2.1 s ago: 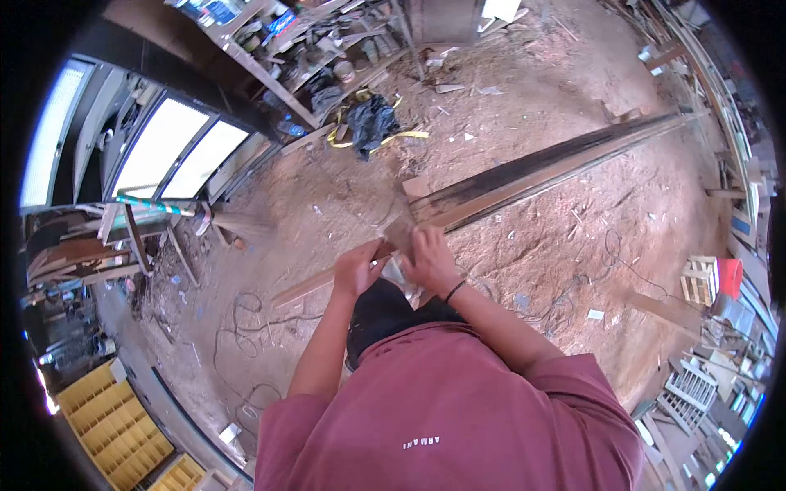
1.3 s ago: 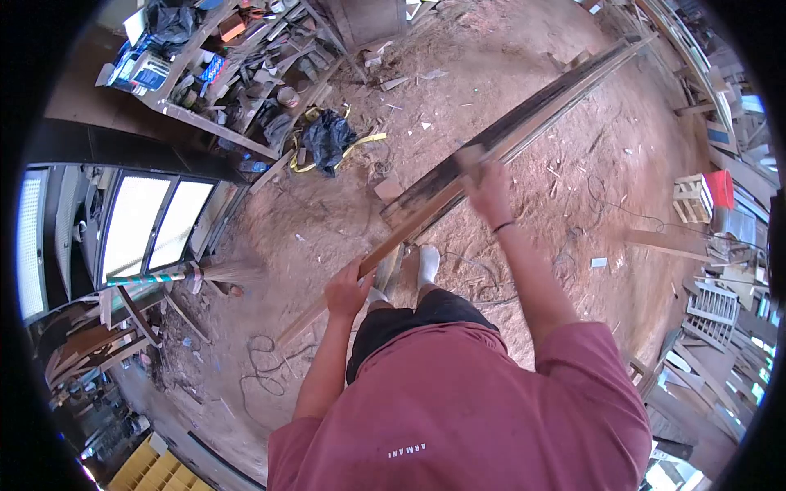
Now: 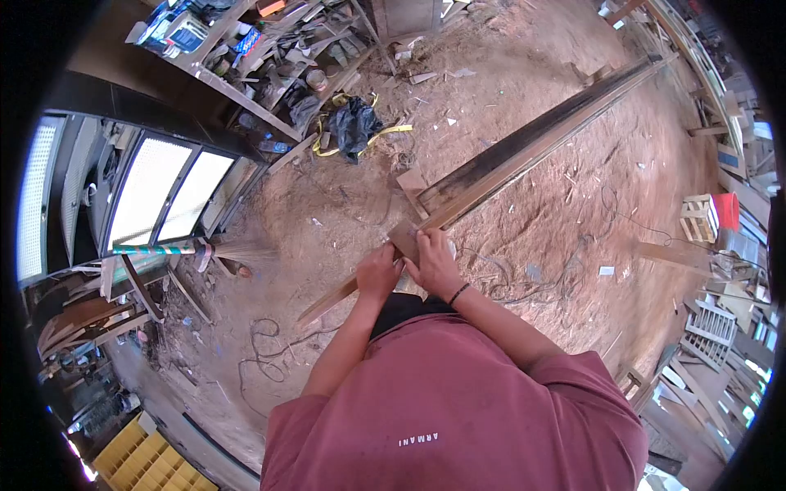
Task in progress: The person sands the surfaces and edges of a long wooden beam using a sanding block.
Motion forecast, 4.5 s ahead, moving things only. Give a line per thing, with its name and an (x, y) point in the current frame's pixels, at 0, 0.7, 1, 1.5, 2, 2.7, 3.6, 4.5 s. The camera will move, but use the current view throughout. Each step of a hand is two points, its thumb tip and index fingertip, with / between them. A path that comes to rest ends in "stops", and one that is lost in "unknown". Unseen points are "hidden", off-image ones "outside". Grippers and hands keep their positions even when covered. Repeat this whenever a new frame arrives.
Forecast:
brown sanding block: (404, 238) (494, 166) (415, 227) (456, 189) (503, 172) (542, 223) (469, 185) (342, 286)
long light wooden beam: (467, 200) (466, 199) (476, 194) (503, 173) (487, 184) (533, 149) (458, 205) (409, 238)
left hand: (404, 258)/(394, 242) (406, 253)/(395, 236) (406, 255)/(395, 237) (407, 253)/(396, 235) (421, 258)/(422, 220) (514, 189)/(530, 152) (407, 257)/(417, 228) (314, 299)/(326, 304)
right hand: (417, 254)/(423, 228) (489, 182)/(504, 167) (417, 244)/(426, 223) (458, 204)/(466, 185) (502, 193)/(517, 160) (535, 233)/(557, 206) (468, 203)/(482, 167) (345, 300)/(351, 272)

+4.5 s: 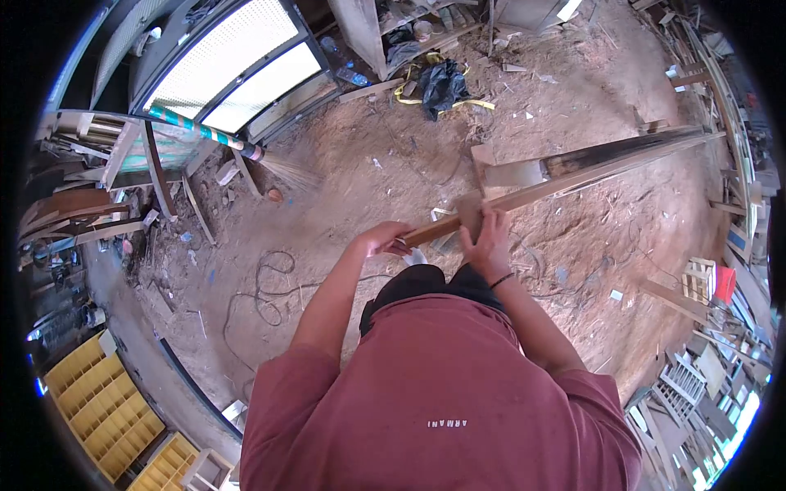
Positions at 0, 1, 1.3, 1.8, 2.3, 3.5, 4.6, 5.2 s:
brown sanding block: (469, 214) (447, 214) (483, 204) (486, 206) (458, 214) (512, 200) (481, 198) (434, 231)
long light wooden beam: (540, 190) (535, 193) (542, 189) (545, 189) (542, 191) (557, 186) (552, 187) (549, 187)
right hand: (465, 230)/(487, 202) (438, 235)/(456, 208) (474, 218)/(498, 196) (474, 221)/(498, 200) (448, 236)/(456, 204) (493, 216)/(507, 193) (476, 217)/(485, 190) (445, 249)/(449, 221)

